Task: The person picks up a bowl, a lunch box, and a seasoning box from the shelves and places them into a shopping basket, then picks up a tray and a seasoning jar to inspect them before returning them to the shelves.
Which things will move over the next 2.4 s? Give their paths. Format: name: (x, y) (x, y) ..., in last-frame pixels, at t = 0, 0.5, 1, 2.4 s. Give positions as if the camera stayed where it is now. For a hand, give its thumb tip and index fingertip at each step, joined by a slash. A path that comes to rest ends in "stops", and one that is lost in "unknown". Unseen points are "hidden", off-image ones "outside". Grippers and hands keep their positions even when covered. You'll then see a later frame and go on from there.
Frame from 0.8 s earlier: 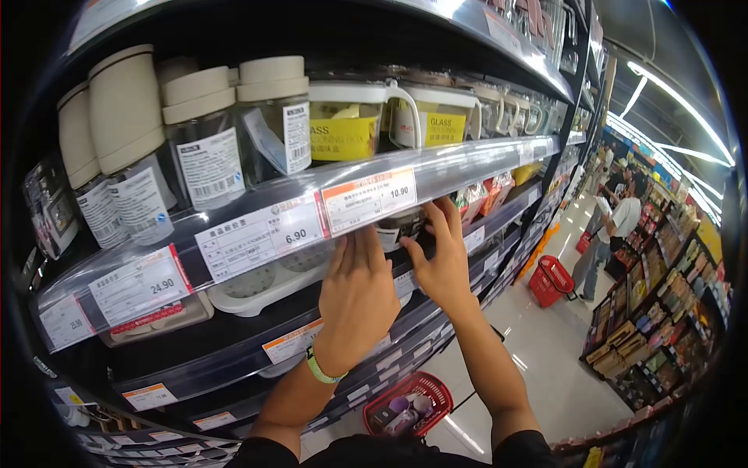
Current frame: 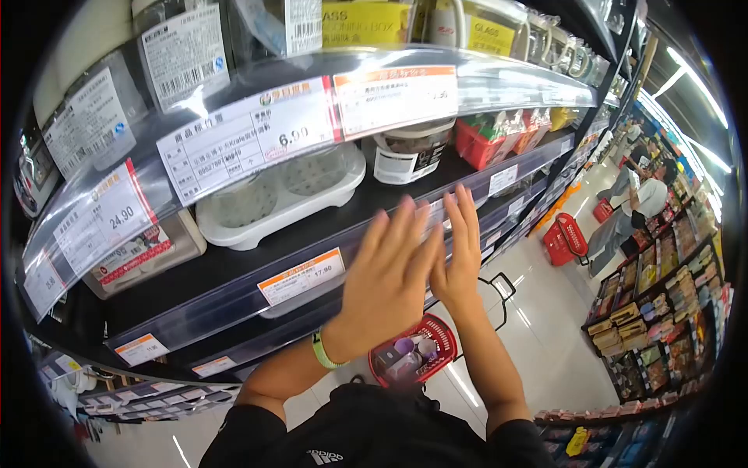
left hand: (413, 268)/(435, 226) (306, 428)/(303, 427) (352, 376)/(352, 378) (407, 412)/(408, 410)
right hand: (445, 235)/(448, 204) (433, 434)/(434, 435) (426, 385)/(424, 383) (484, 385)/(481, 383)

